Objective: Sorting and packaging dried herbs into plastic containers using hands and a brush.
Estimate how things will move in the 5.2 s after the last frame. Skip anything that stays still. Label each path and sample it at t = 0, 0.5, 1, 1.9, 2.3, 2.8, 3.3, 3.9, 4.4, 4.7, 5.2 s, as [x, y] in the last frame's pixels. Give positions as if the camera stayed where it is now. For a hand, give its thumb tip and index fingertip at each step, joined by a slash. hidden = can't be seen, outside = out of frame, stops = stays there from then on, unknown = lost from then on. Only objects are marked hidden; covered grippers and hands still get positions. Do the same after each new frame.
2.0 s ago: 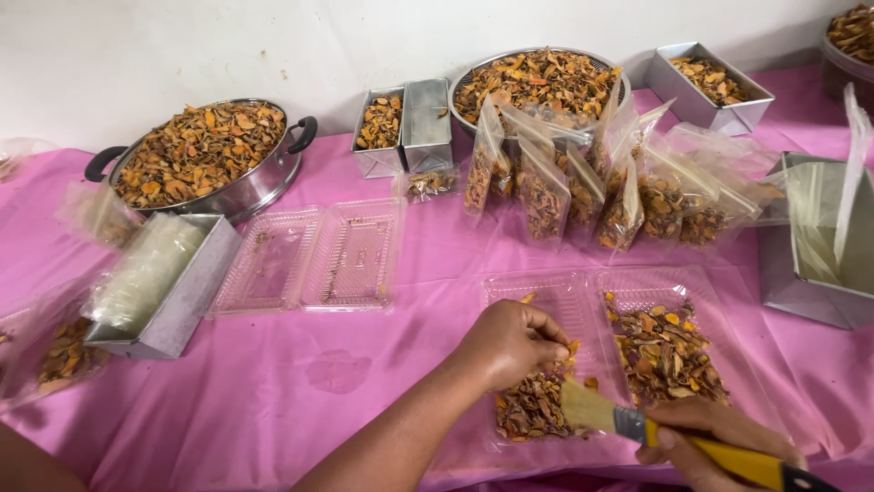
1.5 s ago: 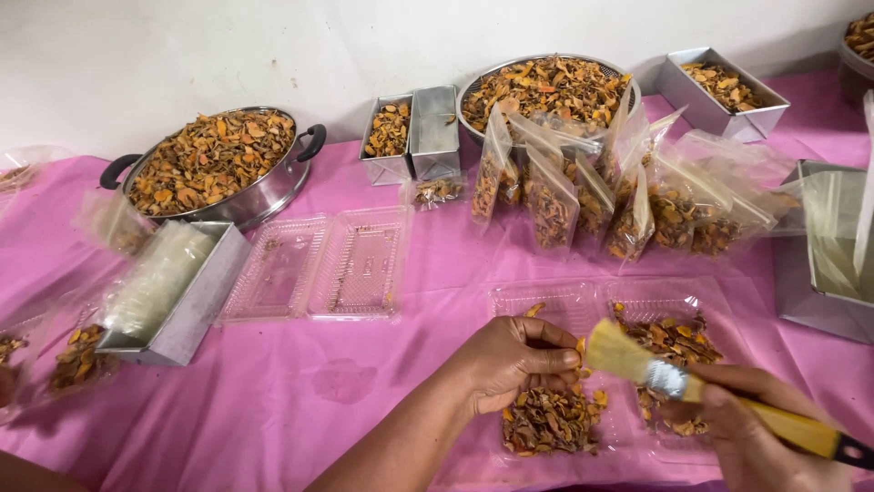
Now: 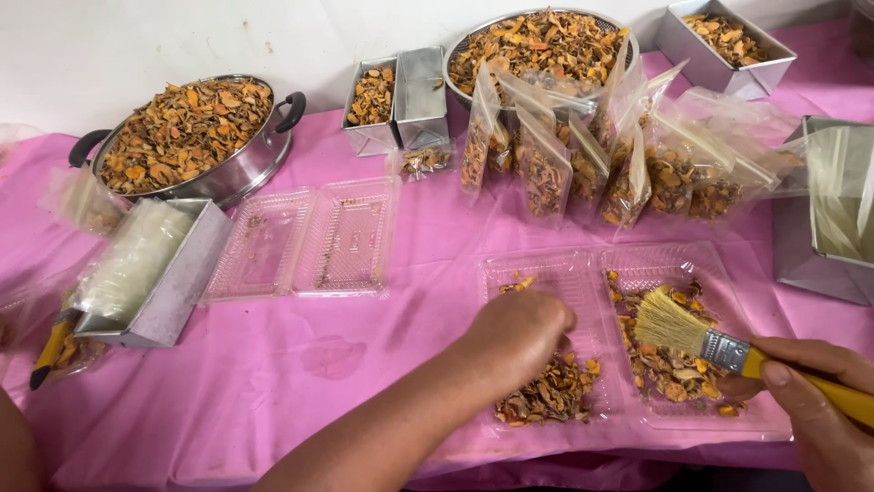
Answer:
yellow-handled paintbrush: [758, 365] [762, 374] [721, 391] [744, 369] [749, 385] [743, 392] [727, 394] [692, 373] [667, 387] [734, 381] [749, 385]
pinch of dried orange herb slices: hidden hidden hidden hidden hidden hidden hidden [553, 346] [552, 325] [512, 283] hidden
left hand: [546, 336]/[537, 357] [525, 386]/[539, 401] [572, 353]/[583, 331] [498, 285]/[520, 290] [495, 372]/[516, 383] [502, 381]/[518, 388] [535, 353]/[545, 369] [548, 349]/[553, 340] [542, 335]/[552, 322] [506, 272]/[521, 277] [480, 289]/[502, 291]
right hand: [770, 371]/[758, 340] [774, 381]/[760, 349] [721, 402]/[704, 360] [756, 373]/[747, 348] [754, 388]/[743, 358] [746, 389]/[734, 360] [720, 396]/[709, 368] [681, 377]/[668, 346] [650, 386]/[645, 360] [728, 385]/[716, 353] [743, 385]/[728, 355]

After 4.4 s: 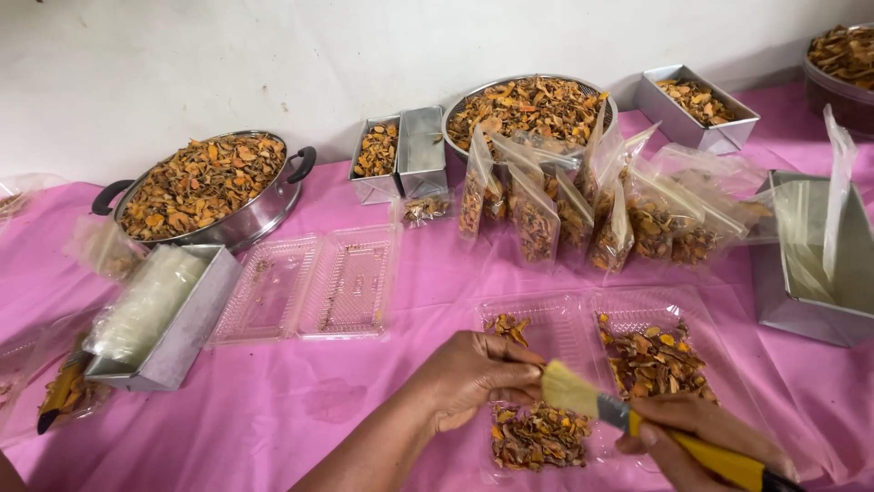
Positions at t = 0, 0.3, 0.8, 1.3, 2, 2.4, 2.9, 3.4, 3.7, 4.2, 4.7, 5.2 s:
yellow-handled paintbrush: [653, 430] [717, 424] [732, 429] [727, 435] [732, 445] [734, 450] [700, 461] [666, 460] [668, 453] [689, 431] [718, 433] [739, 432]
pinch of dried orange herb slices: [544, 369] [506, 327] hidden hidden hidden hidden hidden hidden hidden hidden hidden hidden
pinch of dried orange herb slices: hidden hidden hidden hidden hidden hidden hidden [550, 389] [545, 381] [547, 370] [508, 324] hidden
left hand: [534, 379]/[543, 366] [500, 317]/[514, 321] [476, 332]/[497, 335] [562, 443]/[566, 450] [547, 442]/[554, 449] [545, 438]/[561, 451] [564, 418]/[572, 413] [544, 395]/[548, 389] [547, 391]/[554, 383] [541, 378]/[549, 369] [508, 318]/[515, 324] [522, 371]/[530, 391]
right hand: [637, 430]/[632, 404] [712, 428]/[699, 397] [727, 429]/[711, 399] [726, 432]/[710, 408] [728, 440]/[714, 418] [730, 447]/[713, 421] [683, 460]/[670, 429] [647, 458]/[635, 434] [649, 449]/[631, 423] [681, 433]/[661, 402] [714, 432]/[692, 403] [750, 438]/[732, 402]

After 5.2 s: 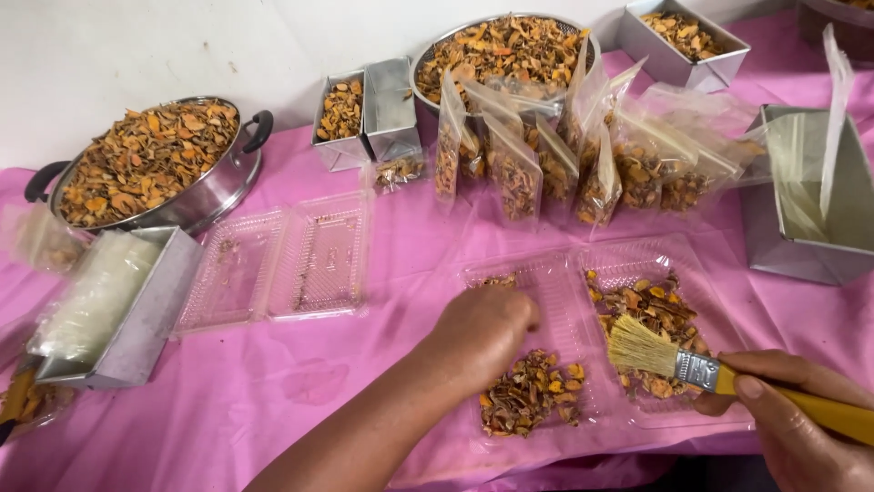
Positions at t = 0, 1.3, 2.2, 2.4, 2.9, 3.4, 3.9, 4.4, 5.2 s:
yellow-handled paintbrush: [735, 383] [656, 394] [657, 384] [669, 384] [662, 380] [663, 379] [640, 412] [646, 385] [647, 403]
left hand: [509, 336]/[518, 356] [528, 389]/[538, 395] [519, 398]/[532, 409] [501, 394]/[535, 395] [488, 401]/[503, 415] [487, 390]/[525, 389] [513, 366]/[520, 328] [517, 364]/[524, 324] [521, 365]/[529, 323]
right hand: [747, 389]/[727, 352] [637, 390]/[639, 364] [644, 379]/[650, 357] [663, 380]/[662, 361] [662, 380]/[656, 358] [662, 386]/[655, 360] [630, 422]/[603, 411] [638, 381]/[622, 355] [632, 397]/[614, 381]

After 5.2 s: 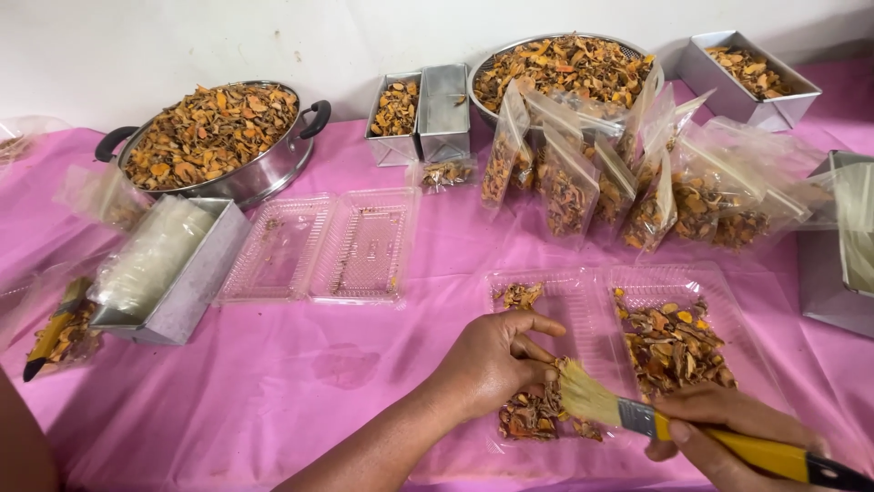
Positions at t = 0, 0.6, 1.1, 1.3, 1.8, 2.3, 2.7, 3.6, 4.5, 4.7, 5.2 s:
yellow-handled paintbrush: [686, 432] [725, 388] [697, 419] [705, 402] [624, 419] [713, 436] [724, 436] [693, 425] [720, 441] [721, 446] [702, 461]
pinch of dried orange herb slices: [560, 369] [564, 373] [559, 359] [558, 352] [552, 342] hidden hidden hidden hidden hidden hidden
left hand: [556, 376]/[566, 336] [558, 379]/[569, 324] [559, 367]/[560, 310] [556, 356]/[554, 304] [548, 347]/[548, 304] [511, 302]/[523, 309] [524, 355]/[532, 365] [561, 415]/[562, 428] [532, 398]/[551, 409] [558, 401]/[565, 409] [576, 398]/[574, 393]
right hand: [670, 424]/[652, 405] [726, 385]/[707, 357] [678, 414]/[655, 393] [692, 401]/[684, 371] [659, 437]/[635, 416] [735, 455]/[719, 419] [739, 441]/[711, 408] [676, 417]/[673, 392] [714, 432]/[698, 408] [723, 442]/[701, 418] [693, 457]/[677, 429]

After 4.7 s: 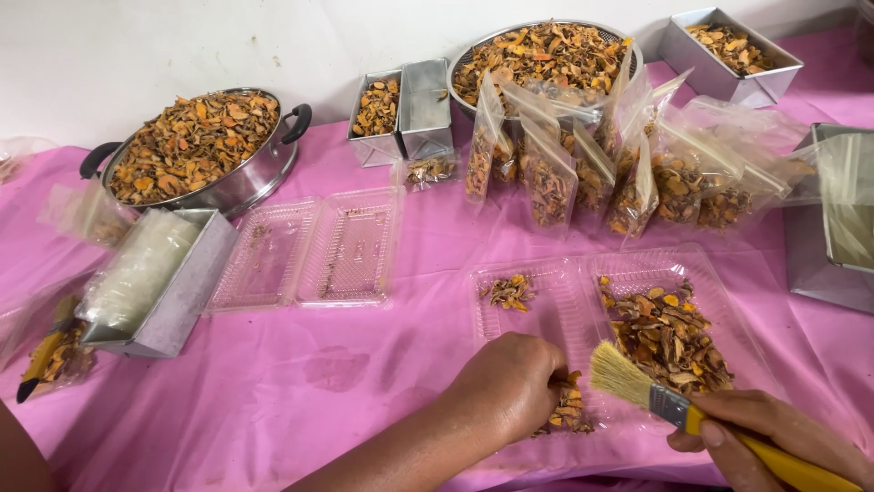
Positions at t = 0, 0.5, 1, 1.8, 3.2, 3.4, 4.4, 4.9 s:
yellow-handled paintbrush: [707, 426] [693, 442] [713, 415] [714, 416] [704, 415] [694, 412] [723, 407] [702, 439]
pinch of dried orange herb slices: hidden [565, 367] [567, 361] [566, 354] [558, 368] [563, 357] [551, 357] [550, 355]
left hand: [547, 390]/[555, 397] [565, 386]/[562, 381] [569, 384]/[564, 364] [564, 372]/[565, 358] [560, 376]/[560, 359] [560, 367]/[561, 350] [559, 372]/[552, 360] [557, 369]/[558, 357]
right hand: [710, 422]/[688, 399] [683, 439]/[667, 411] [710, 407]/[685, 386] [718, 414]/[700, 383] [710, 418]/[680, 388] [691, 414]/[668, 389] [731, 415]/[710, 380] [688, 437]/[661, 411]

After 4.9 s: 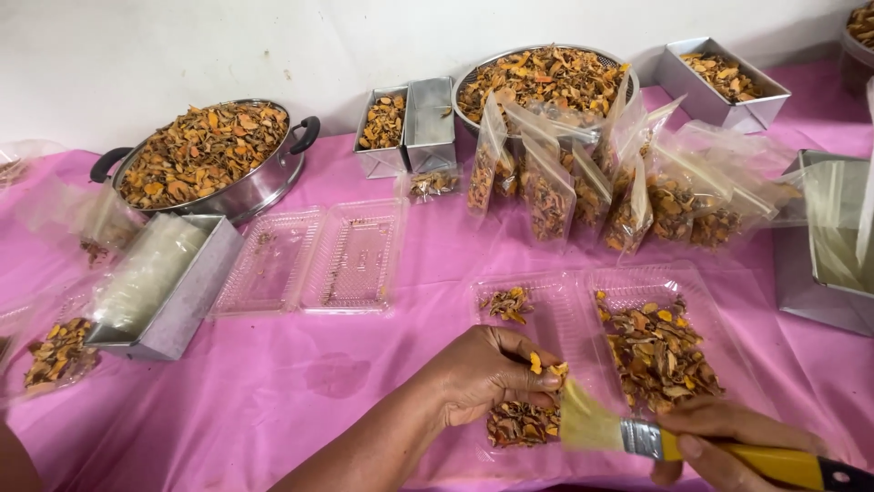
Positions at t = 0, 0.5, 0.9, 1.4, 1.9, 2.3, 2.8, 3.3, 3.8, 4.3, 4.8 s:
yellow-handled paintbrush: [694, 451] [705, 413] [717, 437] [725, 431] [679, 425] [669, 424] [670, 425] [673, 424] [674, 424] [664, 454] [668, 443]
pinch of dried orange herb slices: [548, 366] [544, 363] [508, 298] hidden hidden hidden hidden hidden hidden hidden hidden
pinch of dried orange herb slices: hidden hidden hidden hidden hidden hidden hidden hidden hidden [554, 380] [548, 362]
left hand: [555, 380]/[556, 369] [550, 378]/[552, 363] [503, 301]/[516, 300] [472, 302]/[498, 300] [530, 400]/[537, 406] [536, 424]/[546, 434] [542, 427]/[549, 437] [544, 427]/[548, 436] [527, 422]/[532, 431] [554, 394]/[560, 380] [547, 374]/[547, 364]
right hand: [680, 449]/[654, 423] [705, 422]/[693, 383] [733, 440]/[695, 403] [734, 434]/[706, 402] [652, 412]/[653, 396] [645, 414]/[643, 397] [644, 411]/[643, 396] [643, 412]/[645, 393] [648, 409]/[644, 389] [650, 430]/[643, 415] [645, 431]/[634, 407]

